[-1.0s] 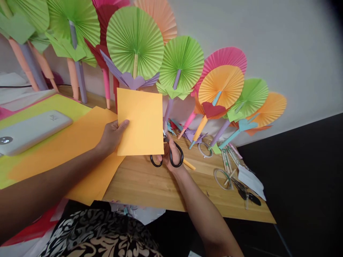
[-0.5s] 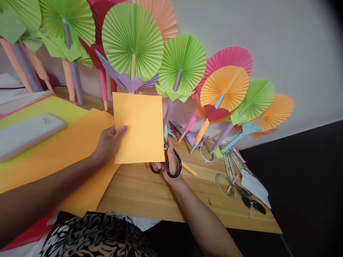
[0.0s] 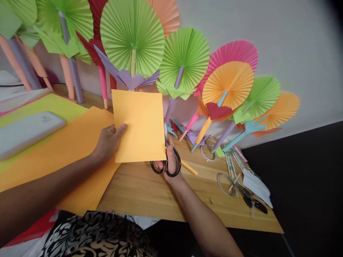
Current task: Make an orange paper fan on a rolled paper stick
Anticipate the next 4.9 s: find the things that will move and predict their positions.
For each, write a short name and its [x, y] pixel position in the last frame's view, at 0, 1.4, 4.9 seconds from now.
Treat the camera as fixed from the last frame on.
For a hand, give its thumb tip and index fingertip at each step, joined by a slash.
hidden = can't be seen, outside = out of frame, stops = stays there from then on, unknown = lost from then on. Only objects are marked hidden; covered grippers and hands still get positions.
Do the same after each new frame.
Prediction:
small orange paper sheet: [139, 126] [133, 133] [135, 136]
left hand: [131, 125]/[130, 131] [123, 119]/[123, 127] [130, 126]/[129, 126]
right hand: [171, 144]/[161, 130] [167, 149]/[156, 133] [170, 143]/[152, 137]

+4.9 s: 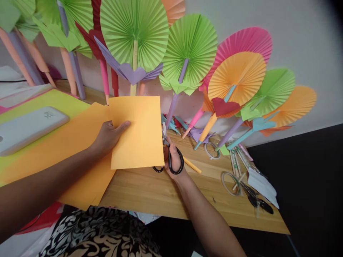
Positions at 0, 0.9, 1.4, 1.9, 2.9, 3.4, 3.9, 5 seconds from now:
small orange paper sheet: [137, 133] [141, 134] [140, 133] [140, 133] [142, 138] [143, 138] [143, 138] [140, 138]
left hand: [132, 122]/[131, 122] [135, 125]/[133, 126] [135, 125]/[132, 127] [135, 125]/[133, 124] [139, 129]/[135, 128] [138, 128]/[135, 128] [139, 128]/[136, 128] [126, 115]/[129, 120]
right hand: [173, 140]/[154, 134] [173, 140]/[161, 130] [171, 140]/[158, 131] unknown

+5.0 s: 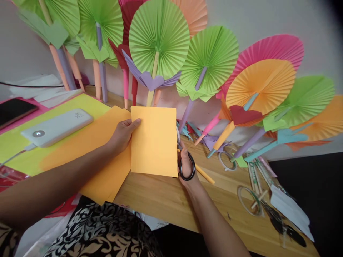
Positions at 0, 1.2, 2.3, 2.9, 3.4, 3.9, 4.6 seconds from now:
left hand: [143, 119]/[145, 123] [143, 122]/[142, 129] [143, 121]/[143, 127] [142, 121]/[141, 127] [141, 120]/[140, 127] [146, 122]/[142, 131] [146, 123]/[144, 130]

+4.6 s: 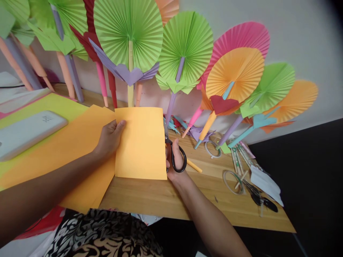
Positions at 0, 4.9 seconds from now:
small orange paper sheet: [140, 143] [143, 150]
left hand: [128, 120]/[127, 128] [136, 125]/[131, 134]
right hand: [177, 138]/[168, 164] [179, 135]/[163, 130]

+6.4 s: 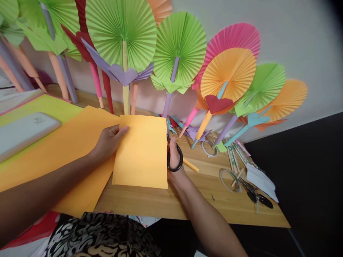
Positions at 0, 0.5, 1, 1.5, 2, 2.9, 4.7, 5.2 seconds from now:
black-handled scissors: [171, 148] [172, 147] [174, 146] [175, 145] [175, 145] [219, 164] [220, 182] [220, 182]
small orange paper sheet: [142, 151] [140, 152] [141, 156] [142, 156] [142, 156] [137, 143] [194, 170] [189, 171]
left hand: [132, 129]/[129, 135] [132, 127]/[127, 136] [135, 130]/[131, 136] [136, 130]/[132, 137] [134, 130]/[131, 137] [126, 125]/[126, 129] [10, 76]/[12, 87] [24, 88]/[24, 89]

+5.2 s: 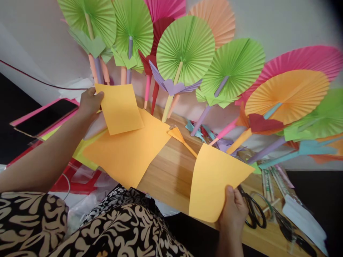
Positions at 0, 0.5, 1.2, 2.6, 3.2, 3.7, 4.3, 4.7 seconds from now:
small orange paper sheet: [215, 182] [196, 182] [179, 184] [183, 173] stops
small orange paper sheet: [120, 108] [126, 118] stops
right hand: [227, 186]/[223, 186] [215, 183]/[210, 186] [209, 206]/[200, 190] [197, 193]/[194, 188] [194, 191]/[193, 187] stops

